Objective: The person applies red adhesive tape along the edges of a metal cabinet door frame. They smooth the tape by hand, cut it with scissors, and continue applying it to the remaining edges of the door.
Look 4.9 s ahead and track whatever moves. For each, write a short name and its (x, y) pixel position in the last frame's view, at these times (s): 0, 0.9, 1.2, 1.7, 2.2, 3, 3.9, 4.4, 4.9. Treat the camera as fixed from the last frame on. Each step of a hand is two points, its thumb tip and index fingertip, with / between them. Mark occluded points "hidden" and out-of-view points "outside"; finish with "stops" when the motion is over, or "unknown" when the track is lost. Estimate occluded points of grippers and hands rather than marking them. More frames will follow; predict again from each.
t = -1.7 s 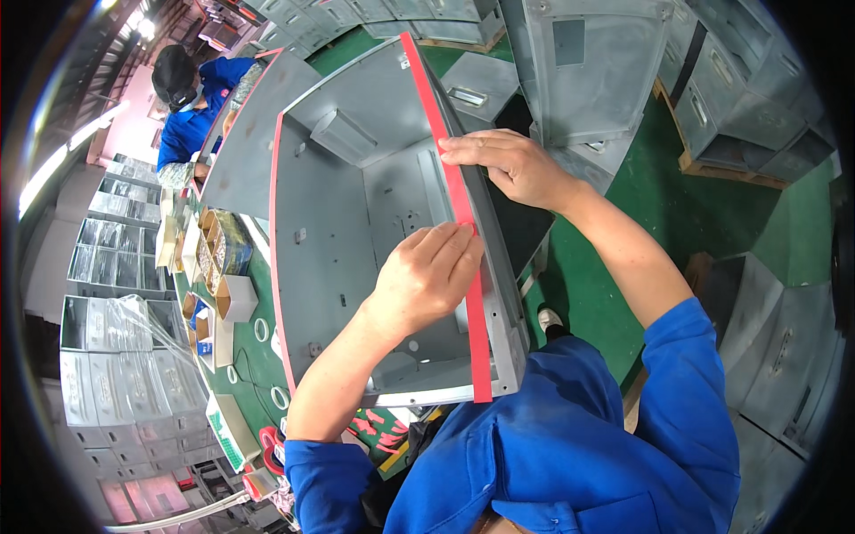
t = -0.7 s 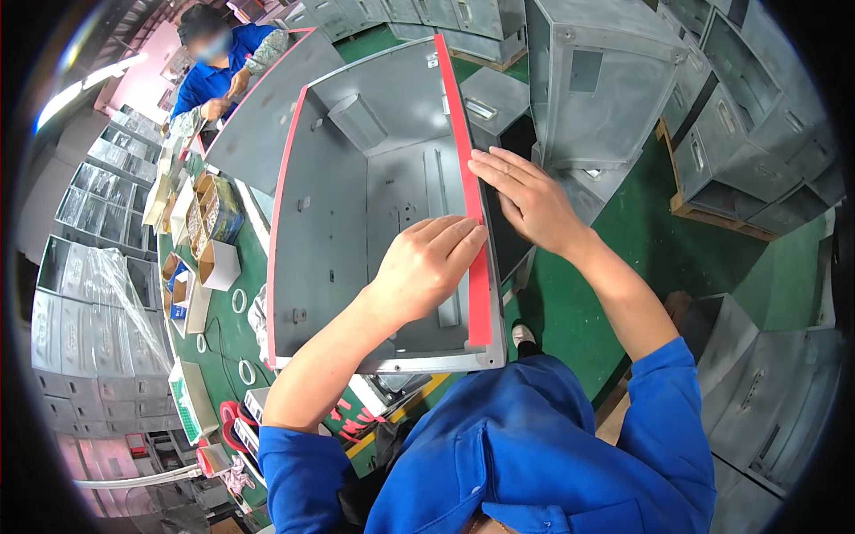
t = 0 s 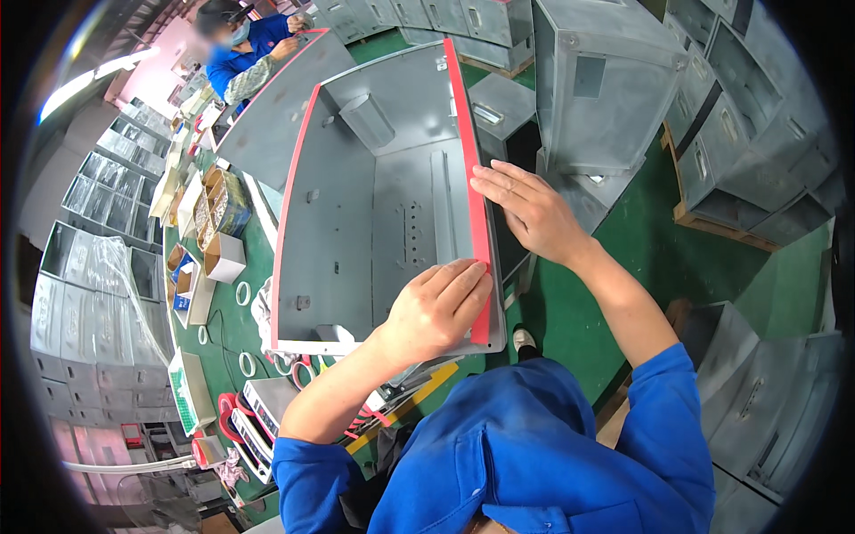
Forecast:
long red adhesive tape strip: (476, 194) (476, 194) (476, 197) (477, 199) (478, 199) (481, 218) stops
left hand: (470, 305)/(485, 275) (473, 305)/(486, 278) (472, 306)/(486, 279) (474, 302)/(486, 280) (477, 324)/(490, 297) (479, 343)/(491, 327) (477, 340)/(490, 326) (477, 347)/(489, 328) (476, 350)/(490, 327)
right hand: (511, 205)/(475, 182) (510, 210)/(476, 203) (510, 214)/(477, 210) (511, 216)/(479, 211) (514, 219)/(480, 212) (533, 351)/(529, 346) (494, 172)/(463, 153) (498, 185)/(471, 160) (528, 234)/(515, 199)

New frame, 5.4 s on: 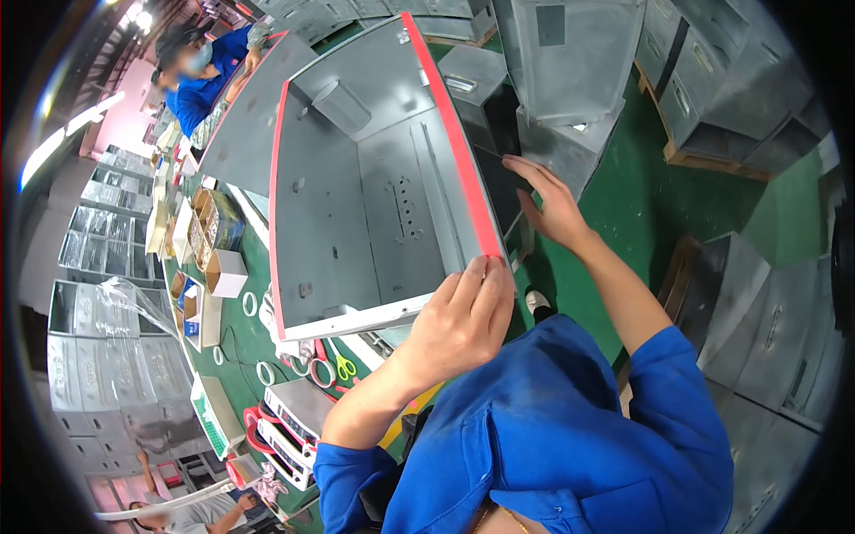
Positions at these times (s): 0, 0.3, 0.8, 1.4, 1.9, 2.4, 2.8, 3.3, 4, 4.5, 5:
long red adhesive tape strip: (465, 160) (453, 142) (446, 128) (448, 141) (401, 90) (432, 111) (452, 126) stops
left hand: (487, 303)/(499, 271) (511, 319)/(507, 288) (517, 315)/(518, 280) (491, 302)/(484, 281) (512, 289)/(503, 269) (508, 299)/(509, 274) (469, 273)/(470, 254) (398, 169)/(391, 159) (378, 105)/(375, 96) (404, 134)/(404, 120) (444, 167)/(448, 153)
right hand: (524, 193)/(508, 162) (531, 193)/(512, 164) (505, 158)/(457, 148) (528, 225)/(486, 232) (527, 255)/(507, 255) (501, 161)/(468, 154) (477, 111)/(442, 101) (478, 115)/(441, 103) (480, 154)/(454, 138) (474, 160)/(475, 152) (473, 154)/(470, 147)

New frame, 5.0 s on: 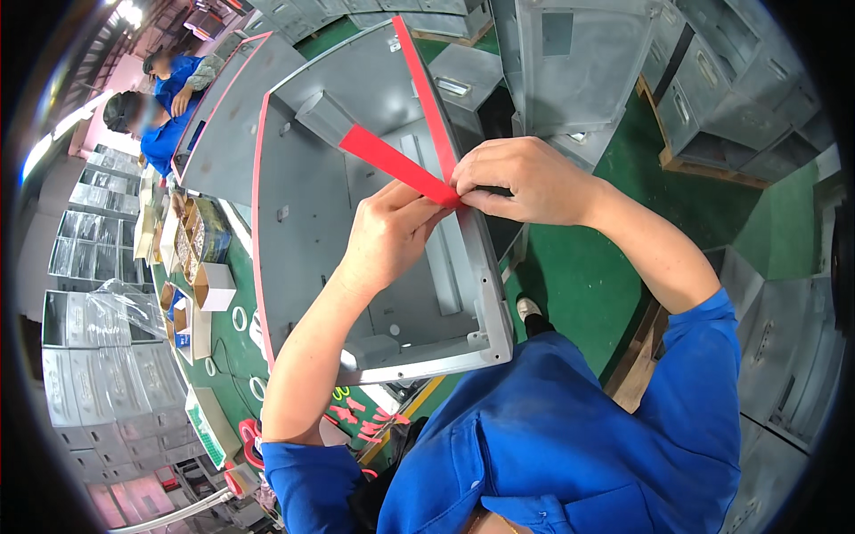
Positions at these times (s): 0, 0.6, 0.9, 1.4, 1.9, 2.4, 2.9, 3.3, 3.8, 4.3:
left hand: (439, 212)/(443, 199) (439, 215)/(445, 199) (441, 216)/(448, 195) (438, 204)/(444, 187) (442, 227)/(453, 207) (446, 279)/(463, 262) (460, 304)/(475, 290) (458, 325)/(475, 311) (459, 334)/(472, 315) (460, 334)/(473, 316)
right hand: (472, 201)/(469, 193) (484, 210)/(465, 190) (471, 211)/(462, 193) (479, 194)/(464, 172) (478, 151)/(442, 134) (479, 156)/(442, 136) stops

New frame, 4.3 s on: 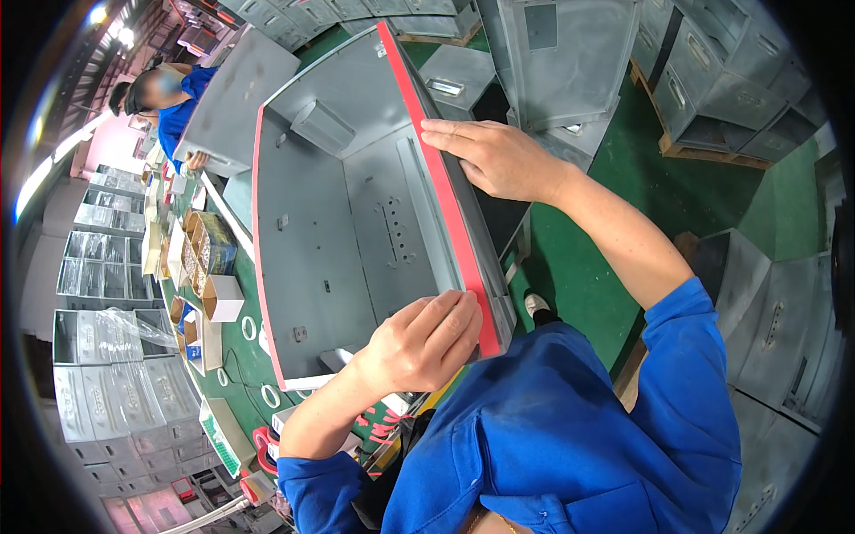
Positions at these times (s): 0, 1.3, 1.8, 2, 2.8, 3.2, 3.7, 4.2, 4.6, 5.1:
long red adhesive tape strip: (441, 182) (444, 185) (447, 195) stops
left hand: (456, 329)/(467, 311) (456, 333)/(469, 316) (482, 375)/(491, 339) (489, 371)/(495, 344) (475, 354)/(484, 338) (479, 340)/(476, 335) (476, 343)/(476, 333) (470, 348)/(475, 336) stops
right hand: (468, 157)/(428, 137) (471, 155)/(430, 137) (491, 191)/(446, 167) (502, 218)/(461, 199) (495, 310)/(487, 309) (490, 311)/(481, 311) (486, 266)/(463, 262) (485, 245)/(453, 237) stops

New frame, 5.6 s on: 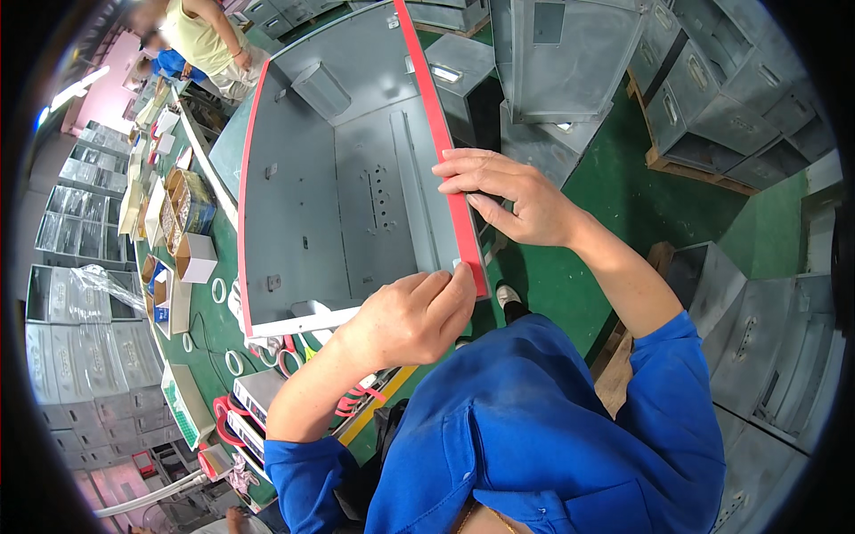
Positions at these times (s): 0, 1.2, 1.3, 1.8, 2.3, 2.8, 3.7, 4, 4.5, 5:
long red adhesive tape strip: (444, 146) (447, 112) (450, 113) (435, 115) (446, 103) (442, 103) (435, 107) (435, 119) (433, 110) (454, 116)
left hand: (446, 307)/(458, 285) (491, 321)/(489, 293) (492, 320)/(490, 293) (491, 326)/(486, 305) (514, 296)/(480, 243) (512, 298)/(478, 247) (505, 295)/(478, 259) (480, 302)/(461, 290) (490, 307)/(483, 282) (486, 306)/(487, 288)
right hand: (473, 198)/(448, 191) (471, 134)/(430, 117) (467, 120)/(427, 103) (499, 293)/(470, 276) (464, 99)/(422, 81) (457, 79)/(417, 67) (487, 196)/(457, 186) (493, 194)/(453, 187) (491, 247)/(461, 236) (446, 50)/(408, 37)

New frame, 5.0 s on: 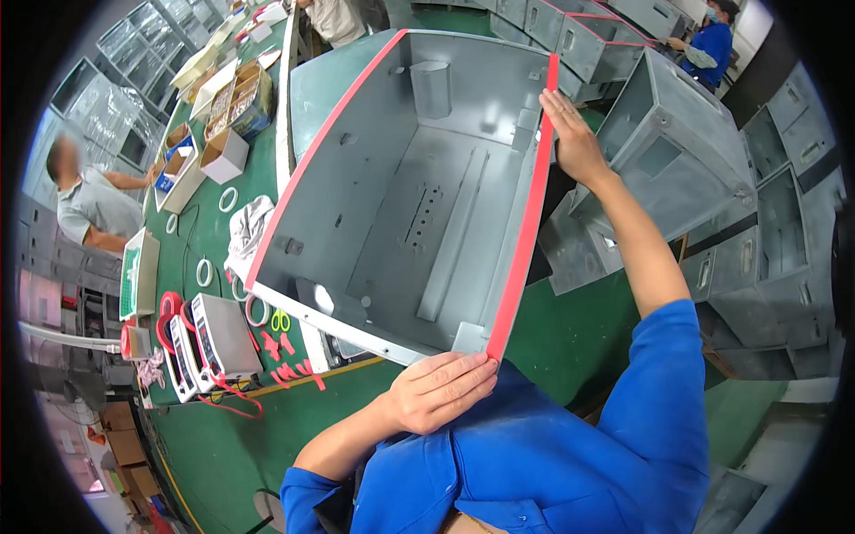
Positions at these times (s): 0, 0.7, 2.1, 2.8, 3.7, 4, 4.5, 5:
long red adhesive tape strip: (537, 198) (545, 168) (545, 171) (545, 171) (545, 171) hidden hidden hidden
shorter red adhesive tape strip: hidden hidden (295, 406) (231, 331) outside outside outside (449, 0)
left hand: (478, 387)/(489, 375) (451, 409)/(465, 394) (319, 432)/(318, 429) (249, 377)/(240, 358) (341, 390)/(334, 376) (350, 394)/(343, 380) (353, 393)/(346, 381) (358, 394)/(352, 385)
right hand: (566, 135)/(543, 102) (534, 368)/(515, 337) (300, 418)/(288, 400) (212, 308)/(219, 302) outside outside outside outside

